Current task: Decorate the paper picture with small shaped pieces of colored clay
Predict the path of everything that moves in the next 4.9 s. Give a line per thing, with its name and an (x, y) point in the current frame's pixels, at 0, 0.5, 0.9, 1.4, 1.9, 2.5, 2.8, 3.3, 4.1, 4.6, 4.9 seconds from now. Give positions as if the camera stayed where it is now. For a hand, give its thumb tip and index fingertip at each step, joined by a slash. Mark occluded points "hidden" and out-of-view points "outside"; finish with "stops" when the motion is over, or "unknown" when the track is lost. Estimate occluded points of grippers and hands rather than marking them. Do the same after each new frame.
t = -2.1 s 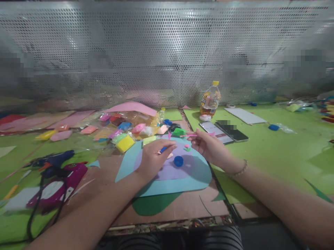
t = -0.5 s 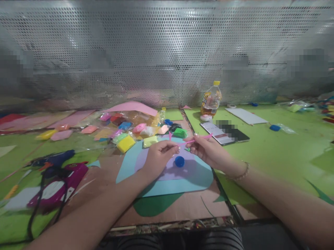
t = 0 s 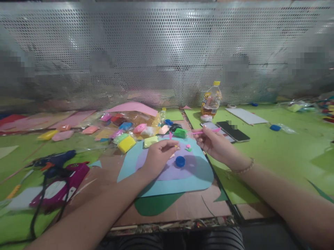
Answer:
pink plastic clay sculpting tool: (206, 131) (205, 131) (204, 131) (201, 139) (201, 139) (198, 140) (196, 141) (196, 141) (205, 133) (202, 136) (203, 136)
left hand: (179, 148)/(179, 145) (177, 146)/(176, 147) (178, 148)/(178, 145) (179, 149)/(178, 149) (177, 147)/(178, 147) (177, 148)/(177, 149) (178, 149)/(179, 149) (178, 149)/(180, 149) (176, 148)/(176, 137) (175, 148)/(178, 142) (175, 148)/(179, 145)
right hand: (202, 127)/(196, 132) (202, 127)/(195, 132) (200, 127)/(195, 132) (194, 139)/(190, 142) (195, 138)/(191, 141) (193, 140)/(188, 142) (192, 140)/(188, 142) (191, 140)/(188, 143) (198, 135)/(196, 138) (196, 139)/(195, 141) (197, 142)/(195, 143)

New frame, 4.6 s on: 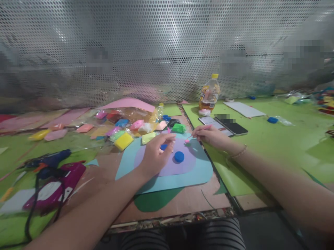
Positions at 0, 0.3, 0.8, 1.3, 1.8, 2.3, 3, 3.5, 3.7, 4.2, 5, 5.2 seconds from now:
pink plastic clay sculpting tool: (201, 131) (201, 131) (201, 131) (201, 131) (200, 135) (199, 142) (198, 141) (198, 142) (197, 143) (198, 141) (199, 136) (200, 130)
left hand: (173, 143)/(176, 138) (173, 144)/(177, 141) (174, 144)/(178, 141) (174, 145)/(178, 141) (175, 145)/(179, 143) stops
right hand: (195, 134)/(194, 136) (196, 137)/(194, 138) (196, 138)/(194, 139) (197, 138)/(194, 139) (196, 131)/(188, 133) (194, 143)/(185, 142) (195, 143)/(187, 143) (194, 145)/(185, 143) (192, 146)/(185, 144) (194, 143)/(185, 141) (197, 136)/(186, 126) (196, 126)/(189, 129)

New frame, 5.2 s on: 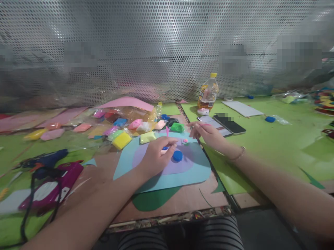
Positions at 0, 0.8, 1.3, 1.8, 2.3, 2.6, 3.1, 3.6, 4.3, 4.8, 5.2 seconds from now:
pink plastic clay sculpting tool: (198, 129) (197, 126) (197, 126) (197, 125) (195, 139) (195, 138) (195, 138) (195, 138) (195, 141) (196, 135) (197, 130)
left hand: (174, 147)/(178, 144) (182, 158)/(186, 157) (182, 158)/(186, 157) (181, 158)/(186, 158) (181, 158)/(185, 158) (180, 158)/(185, 158) (180, 158)/(185, 158) (180, 158)/(184, 158) (175, 153)/(180, 154) (154, 131)/(158, 134) (168, 143)/(169, 147)
right hand: (194, 125)/(187, 128) (188, 128)/(191, 134) (187, 129)/(191, 134) (189, 128)/(192, 132) (191, 140)/(183, 139) (194, 139)/(183, 137) (195, 138)/(182, 137) (194, 138)/(183, 138) (194, 138)/(182, 138) (193, 133)/(186, 136) (189, 130)/(192, 141)

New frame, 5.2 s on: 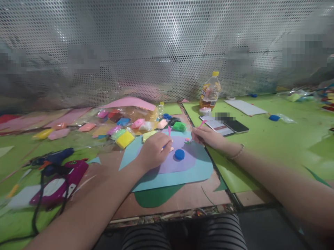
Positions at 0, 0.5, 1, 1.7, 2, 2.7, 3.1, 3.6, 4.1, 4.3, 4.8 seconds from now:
left hand: (170, 142)/(171, 145) (180, 152)/(182, 153) stops

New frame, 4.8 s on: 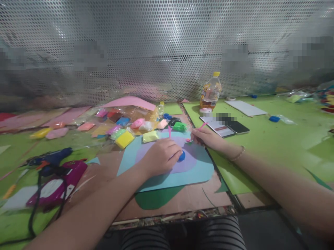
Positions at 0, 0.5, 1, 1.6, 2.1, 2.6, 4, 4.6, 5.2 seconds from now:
pink plastic clay sculpting tool: (199, 129) (198, 131) (197, 131) (198, 131) (197, 131) (198, 131) (198, 131) (197, 133) (197, 136)
left hand: (181, 153)/(181, 155) (181, 153)/(181, 156) (181, 153)/(180, 156) (181, 153)/(180, 156) (182, 153)/(180, 157) (181, 153)/(179, 157) (181, 153)/(179, 158) (182, 155)/(181, 157) (191, 185)/(195, 163)
right hand: (190, 130)/(193, 140) (191, 130)/(194, 142) (190, 131)/(194, 142) (190, 131)/(193, 142) (190, 132)/(194, 144) (190, 132)/(194, 143) (190, 132)/(194, 143) (189, 135)/(194, 146) (189, 137)/(194, 148)

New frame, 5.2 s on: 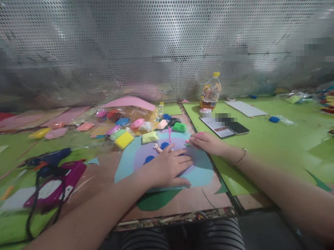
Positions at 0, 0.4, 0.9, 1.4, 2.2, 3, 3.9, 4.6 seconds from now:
right hand: (189, 137)/(193, 149) (190, 146)/(198, 152) (192, 137)/(195, 146) (190, 138)/(194, 149) (192, 135)/(193, 145) stops

